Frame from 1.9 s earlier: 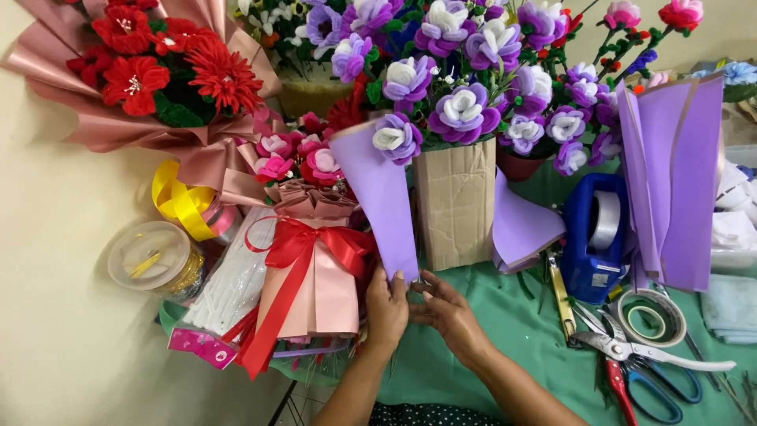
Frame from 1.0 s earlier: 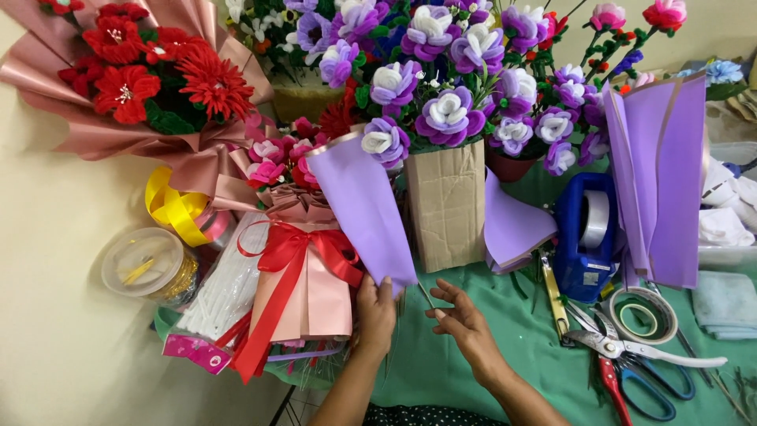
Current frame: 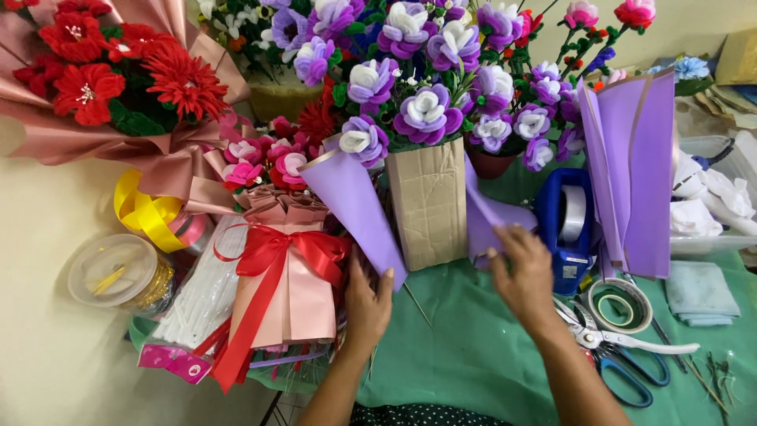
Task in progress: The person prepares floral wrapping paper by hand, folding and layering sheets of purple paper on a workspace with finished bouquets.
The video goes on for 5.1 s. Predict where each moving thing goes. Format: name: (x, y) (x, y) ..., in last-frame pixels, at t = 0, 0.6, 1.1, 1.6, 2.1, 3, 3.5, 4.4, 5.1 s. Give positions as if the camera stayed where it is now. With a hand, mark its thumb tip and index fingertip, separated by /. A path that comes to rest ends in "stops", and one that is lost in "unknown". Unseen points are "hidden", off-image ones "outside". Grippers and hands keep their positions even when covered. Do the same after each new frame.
purple wrapping sheet with gold edge: (497, 222) (537, 249) (484, 324) (493, 343) (518, 303) (490, 311) (478, 327) (463, 330) (465, 324)
left hand: (391, 270)/(356, 244) (441, 330)/(439, 305) (440, 317)/(449, 303) (459, 348)/(485, 334) (416, 330)/(415, 308) (403, 305)/(409, 289) (400, 322)/(407, 295) (375, 356)/(370, 323) (399, 335)/(387, 337)
right hand: (491, 253)/(494, 230) (529, 321)/(523, 306) outside/(423, 405) (523, 311)/(507, 255) (618, 291)/(615, 281) (566, 332)/(576, 308) (558, 337)/(549, 316) (540, 356)/(559, 318) (538, 357)/(534, 341)

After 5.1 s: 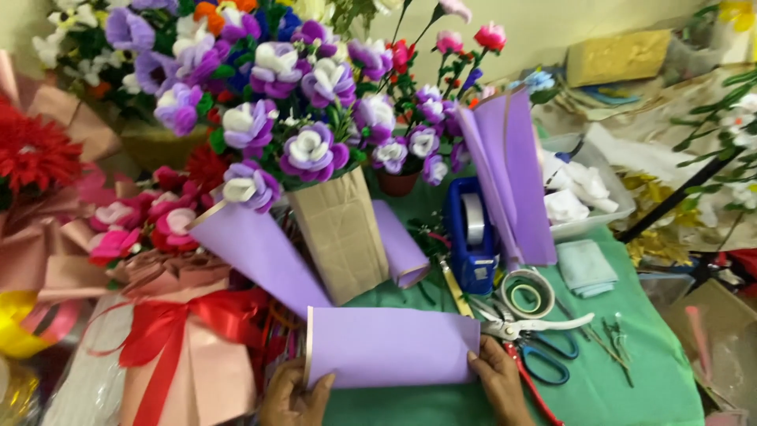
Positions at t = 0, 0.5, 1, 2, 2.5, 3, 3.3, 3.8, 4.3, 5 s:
purple wrapping sheet with gold edge: (393, 346) (393, 342) (394, 338) (372, 323) (364, 319) (354, 321) (350, 323) (354, 321) (353, 326) (351, 332)
right hand: (468, 356)/(462, 341) (482, 355)/(479, 354) (485, 349)/(480, 332) (445, 358)/(443, 353) (444, 359)/(441, 356) (436, 352)/(436, 360) (429, 352)/(430, 362) (431, 354)/(433, 362) (427, 361)/(426, 349) (424, 369)/(422, 373)

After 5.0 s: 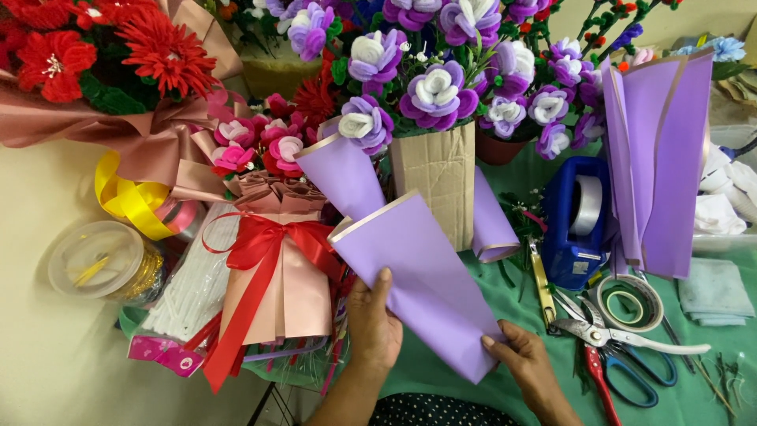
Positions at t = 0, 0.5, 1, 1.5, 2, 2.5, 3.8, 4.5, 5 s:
purple wrapping sheet with gold edge: (419, 284) (421, 271) (413, 292) (421, 301) (431, 294) (386, 277) (355, 281) (311, 302) (316, 308)
purple wrapping sheet with gold edge: (492, 219) (492, 219) (492, 219) (492, 219) (492, 219) (492, 219) (490, 289) (494, 300) (464, 280)
left hand: (386, 273)/(384, 256) (442, 313)/(437, 285) (411, 316)/(406, 297) (383, 318)/(383, 304) (391, 346)/(385, 307) (448, 330)/(435, 295) (417, 333)/(399, 303) (376, 347)/(354, 316) (374, 355)/(359, 327)
right hand: (484, 341)/(480, 343) (495, 329)/(504, 343) (508, 306)/(505, 301) (523, 296)/(517, 290) (546, 287)/(537, 282) (470, 329)/(474, 334) (465, 369)/(467, 341) (480, 350)/(472, 341) (475, 273)/(458, 275)

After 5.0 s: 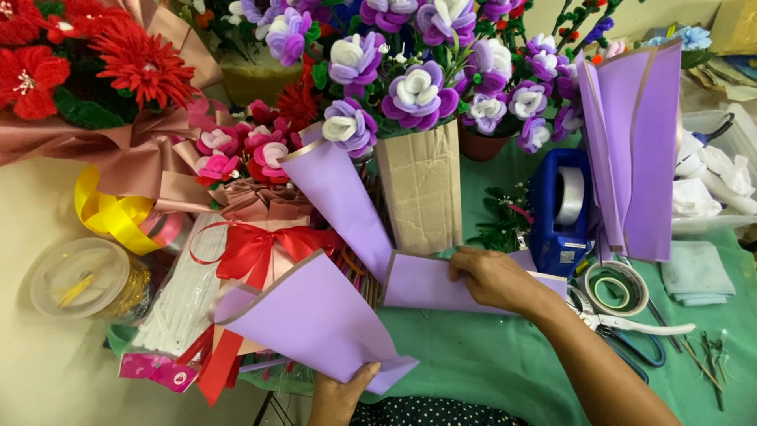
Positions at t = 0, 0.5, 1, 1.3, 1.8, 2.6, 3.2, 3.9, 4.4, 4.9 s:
purple wrapping sheet with gold edge: (315, 322) (320, 336) (359, 286) (380, 271) (430, 256) (460, 266) (398, 267) (394, 262) (408, 266) (393, 268)
purple wrapping sheet with gold edge: (461, 284) (452, 317) (465, 318) (482, 289) (506, 280) (508, 318) (508, 274) (511, 286) (537, 264) (496, 259)
left hand: (376, 366)/(359, 337) (418, 362)/(405, 324) (428, 339)/(414, 305) (426, 327)/(409, 294) (451, 328)/(446, 320) (466, 332)/(461, 311) (418, 324)/(410, 300) (418, 315)/(409, 294) (428, 328)/(416, 299) (416, 320)/(396, 293)
right hand: (473, 276)/(456, 280) (482, 311)/(465, 313) (466, 302)/(463, 297) (497, 279)/(490, 273) (519, 290)/(494, 267) (497, 283)/(500, 296) (542, 269)/(516, 265) (553, 265)/(531, 265) (567, 262)/(549, 253) (519, 252)/(505, 238)

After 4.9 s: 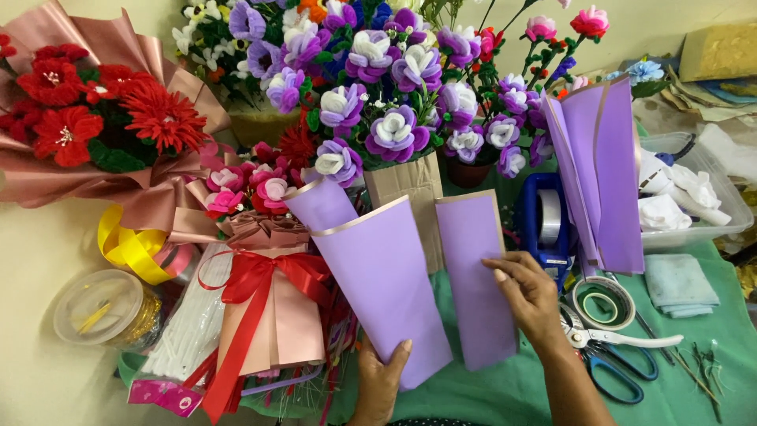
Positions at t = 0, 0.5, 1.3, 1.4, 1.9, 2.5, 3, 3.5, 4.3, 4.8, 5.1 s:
purple wrapping sheet with gold edge: (386, 293) (388, 293) (406, 308) (403, 308) (402, 303) (409, 308) (420, 305) stops
purple wrapping sheet with gold edge: (478, 279) (477, 289) (454, 308) (453, 309) (451, 308) (485, 292) (452, 304) (414, 302) (399, 303) (399, 302) (410, 307)
left hand: (408, 343)/(390, 318) (413, 343)/(390, 314) (432, 348)/(408, 319) (429, 346)/(405, 318) (428, 345)/(399, 315) (406, 340)/(389, 318) (427, 348)/(402, 303) (406, 327)/(408, 305) (372, 333)/(411, 316) (391, 337)/(401, 303) (403, 329)/(410, 310)
right hand: (500, 273)/(487, 260) (501, 284)/(507, 279) (475, 301)/(481, 286) (480, 301)/(490, 272) (463, 312)/(459, 296) (499, 304)/(492, 294) (474, 318)/(466, 310) (454, 321)/(450, 293) (397, 388)/(392, 323) (417, 346)/(418, 360) (417, 342)/(431, 357)

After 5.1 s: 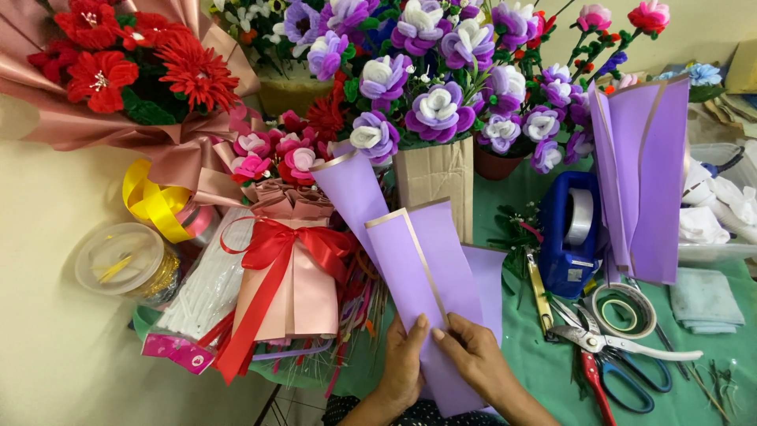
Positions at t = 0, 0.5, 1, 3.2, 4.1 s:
purple wrapping sheet with gold edge: (431, 296) (425, 297) (429, 311) (451, 345) (521, 338)
left hand: (423, 317)/(429, 299) (419, 314)/(428, 299) (389, 320)/(430, 300) (415, 277)/(418, 251) (425, 320)/(434, 293)
right hand: (434, 331)/(447, 348) (436, 335)/(454, 348) (447, 357)/(445, 350) (515, 351)/(505, 343) (609, 346)/(615, 344)

